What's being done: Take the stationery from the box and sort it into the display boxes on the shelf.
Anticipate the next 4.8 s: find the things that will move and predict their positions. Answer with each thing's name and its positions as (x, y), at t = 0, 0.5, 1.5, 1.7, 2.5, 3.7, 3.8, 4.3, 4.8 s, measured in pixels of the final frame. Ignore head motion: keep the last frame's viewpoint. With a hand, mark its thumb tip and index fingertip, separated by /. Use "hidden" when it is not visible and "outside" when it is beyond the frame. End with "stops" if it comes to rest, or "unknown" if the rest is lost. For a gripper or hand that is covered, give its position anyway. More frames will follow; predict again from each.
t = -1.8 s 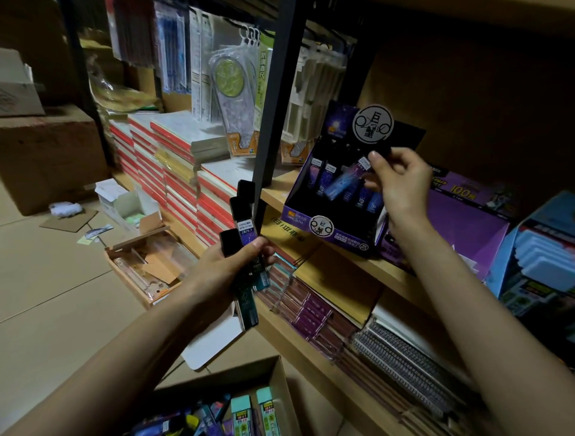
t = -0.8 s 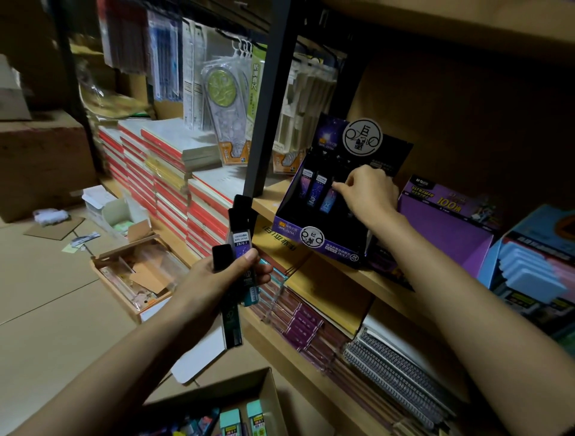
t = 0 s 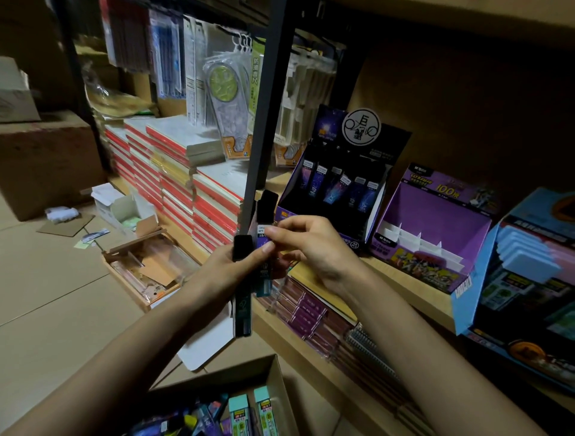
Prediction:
indigo lead tube: (263, 241) (360, 184) (342, 184) (342, 189) stops
green lead tube: (243, 289) (228, 278) (243, 267) (245, 270) (361, 186) (355, 195) stops
black and maroon lead tube: (266, 213) (242, 220) (244, 213) (248, 215) (257, 220) (295, 229) (315, 235) (403, 175) (374, 199)
left hand: (270, 247)/(279, 246) (252, 230)/(254, 252) (249, 225)/(266, 235) (251, 226)/(273, 244) (256, 238)/(259, 236) (282, 250)/(285, 245) (302, 257)/(303, 249) (324, 231)/(327, 196) (310, 236)/(318, 213)
right hand: (265, 229)/(267, 232) (372, 166)/(374, 169) (332, 193)/(338, 204) (274, 233)/(269, 236) (372, 168)/(373, 163) (329, 214)/(319, 219) (326, 225)/(319, 230) (412, 165)/(410, 169) (374, 182)/(377, 176)

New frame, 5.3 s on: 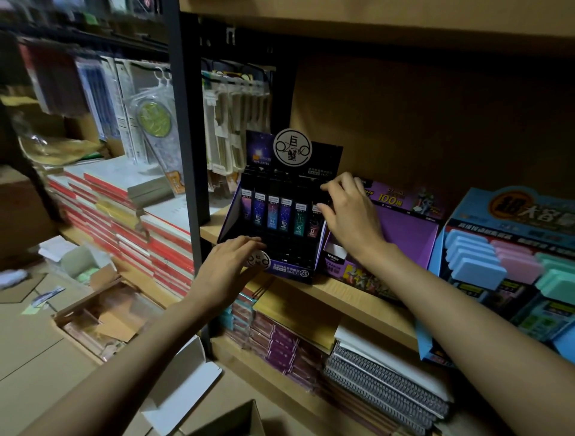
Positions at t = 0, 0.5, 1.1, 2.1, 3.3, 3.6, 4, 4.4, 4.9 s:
teal blue lead tube: hidden hidden hidden hidden outside outside (231, 387) (245, 281) (244, 204)
purple and pink lead tube: hidden hidden hidden hidden outside outside (150, 387) (122, 297) (88, 285)
blue lead tube: hidden hidden hidden hidden outside outside (163, 396) (140, 306) (110, 295)
wide pink lead case: hidden hidden outside outside outside outside outside (143, 354) (115, 342)
left hand: (260, 265)/(265, 241) (193, 350)/(197, 347) outside outside outside outside (167, 413)/(183, 401) (143, 328)/(162, 314) (111, 310)/(137, 299)
right hand: (319, 203)/(325, 185) (291, 286)/(289, 278) outside outside outside outside (244, 383)/(249, 373) (257, 260)/(257, 254) (242, 189)/(244, 181)

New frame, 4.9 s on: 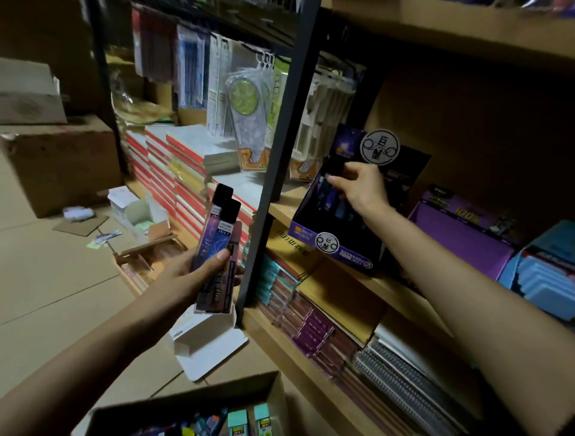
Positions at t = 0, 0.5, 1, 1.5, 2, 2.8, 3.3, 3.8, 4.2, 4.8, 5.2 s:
purple and pink lead tube: (211, 227) (214, 229) (240, 243) (274, 220) (342, 189) (330, 199) stops
blue lead tube: (221, 240) (223, 242) (250, 258) (265, 260) (250, 246) (253, 245) (287, 238) (349, 201) (345, 204) stops
wide pink lead case: (219, 279) (218, 284) (234, 303) (251, 301) (238, 270) (243, 269) (256, 263) (255, 266) (253, 266) (309, 293) (552, 340)
left hand: (225, 251)/(236, 249) (223, 257)/(234, 250) (246, 274)/(256, 266) (264, 277)/(267, 271) (248, 262)/(255, 248) (251, 261)/(256, 244) (262, 257)/(270, 244) (256, 256)/(266, 243) (255, 256)/(265, 242) (308, 289)/(317, 266) (484, 344)/(472, 309)
right hand: (326, 176)/(329, 168) (322, 184)/(328, 190) (270, 202)/(261, 210) (297, 194)/(298, 197) (354, 166)/(356, 161) (333, 181)/(338, 198) (298, 221)/(303, 220) (359, 188)/(365, 182) (349, 192)/(354, 188) (333, 253)/(328, 242) (558, 299)/outside

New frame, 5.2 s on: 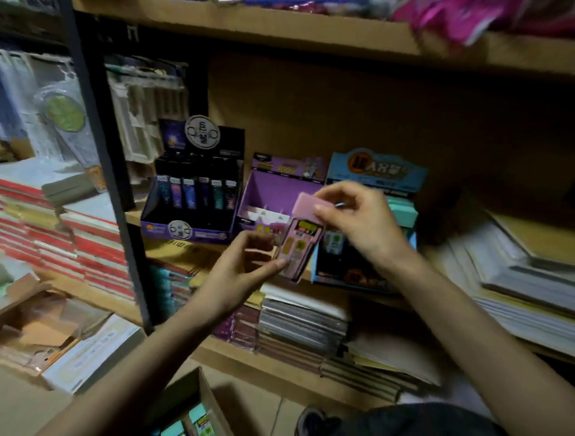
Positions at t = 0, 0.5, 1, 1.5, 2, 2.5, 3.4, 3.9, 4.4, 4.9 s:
wide pink lead case: (301, 236) (379, 215) (369, 222) (364, 224) (364, 242) hidden hidden hidden hidden hidden
left hand: (281, 260)/(274, 239) (327, 272)/(314, 249) (325, 271)/(313, 250) (322, 274)/(314, 256) (208, 397)/(209, 385) outside outside outside outside outside
right hand: (312, 209)/(312, 200) (388, 191)/(386, 184) (375, 200)/(371, 192) (367, 212)/(368, 200) (294, 324)/(288, 315) outside outside outside outside outside

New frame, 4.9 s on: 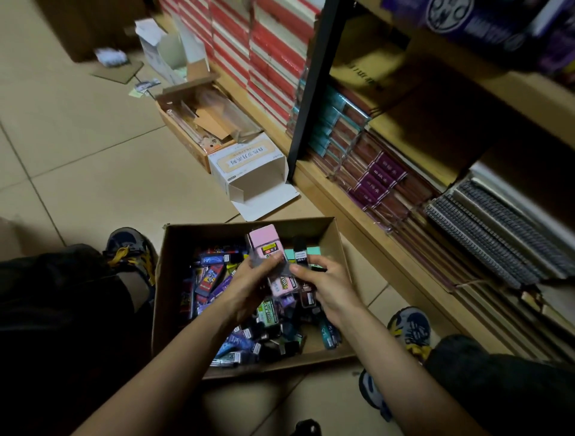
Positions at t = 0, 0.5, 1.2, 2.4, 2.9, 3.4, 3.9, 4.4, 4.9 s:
black and red lead tube: (305, 283) (335, 246) outside outside stops
purple lead tube with gray back: (279, 263) (288, 220) outside outside (350, 2) outside outside outside outside
wide pink lead case: (272, 261) (269, 214) outside outside outside outside outside outside outside
violet lead tube: hidden hidden (291, 64) (324, 54) (333, 70) (339, 81) (332, 82) (334, 90) (338, 93)
bunch of dark lead tubes: (252, 254) (241, 205) outside outside outside outside (276, 7) (285, 8) (293, 6)
left hand: (281, 256)/(286, 255) (280, 209)/(282, 213) outside outside outside outside outside (335, 3)/(340, 4) outside/(350, 7)
right hand: (289, 269)/(293, 261) (329, 242)/(327, 234) outside outside (378, 3)/outside outside outside outside outside

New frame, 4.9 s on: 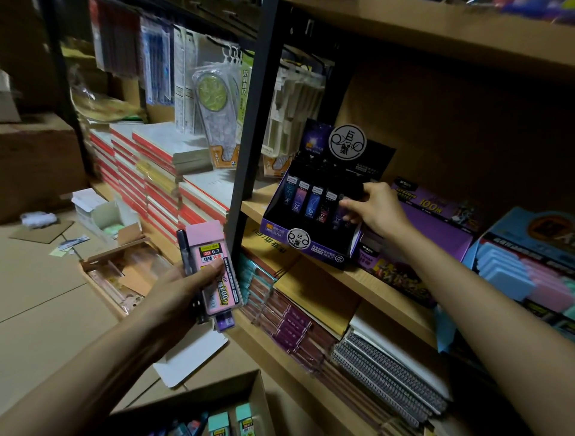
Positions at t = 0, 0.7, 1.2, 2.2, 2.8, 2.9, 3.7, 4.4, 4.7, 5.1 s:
wide pink lead case: (214, 268) (240, 286) (368, 323) (548, 320) (541, 314) stops
violet lead tube: (224, 319) (240, 345) (337, 389) (345, 377) (354, 381) (355, 383) (358, 261) (349, 211) (351, 218) (351, 219)
bunch of dark lead tubes: (189, 268) (216, 285) (331, 324) (343, 337) (354, 344) (354, 343) (287, 296) (240, 272) stops
left hand: (223, 263)/(230, 260) (249, 285)/(256, 277) (357, 325)/(365, 323) (363, 336)/(367, 329) (373, 350)/(373, 339) (376, 350)/(376, 342) (305, 295)/(307, 281) (254, 264)/(261, 257) (255, 268)/(263, 260) (258, 269)/(266, 260)
right hand: (341, 203)/(343, 198) (314, 237)/(311, 243) (387, 299)/(383, 298) outside/(574, 301) (529, 344)/(545, 326) (510, 345)/(511, 324) (382, 232)/(386, 231) (354, 183)/(359, 178) (361, 193)/(366, 185) (361, 192)/(363, 179)

